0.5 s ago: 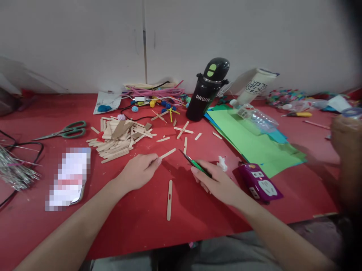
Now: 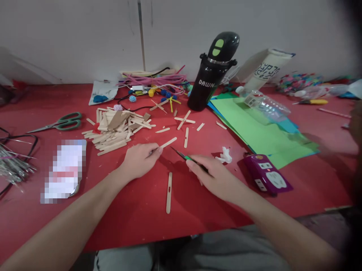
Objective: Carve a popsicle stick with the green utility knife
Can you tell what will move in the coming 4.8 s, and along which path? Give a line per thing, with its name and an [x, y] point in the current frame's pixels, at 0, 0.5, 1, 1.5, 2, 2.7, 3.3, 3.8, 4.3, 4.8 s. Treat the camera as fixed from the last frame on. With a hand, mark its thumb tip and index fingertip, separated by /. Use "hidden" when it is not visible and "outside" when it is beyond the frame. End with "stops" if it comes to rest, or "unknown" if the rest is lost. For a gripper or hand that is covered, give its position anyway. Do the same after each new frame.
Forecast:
green utility knife: [191, 161] [190, 159] [187, 161] [185, 162] [188, 162] [187, 163] [187, 163] [188, 164] [187, 162] [193, 168]
right hand: [186, 164]/[191, 176] [187, 161]/[188, 171] [182, 162]/[187, 173] [181, 162]/[194, 175] [184, 163]/[193, 177] [182, 163]/[185, 175] [182, 164]/[178, 170] [187, 168]/[179, 166] [186, 168]/[180, 167] [189, 174]/[186, 170]

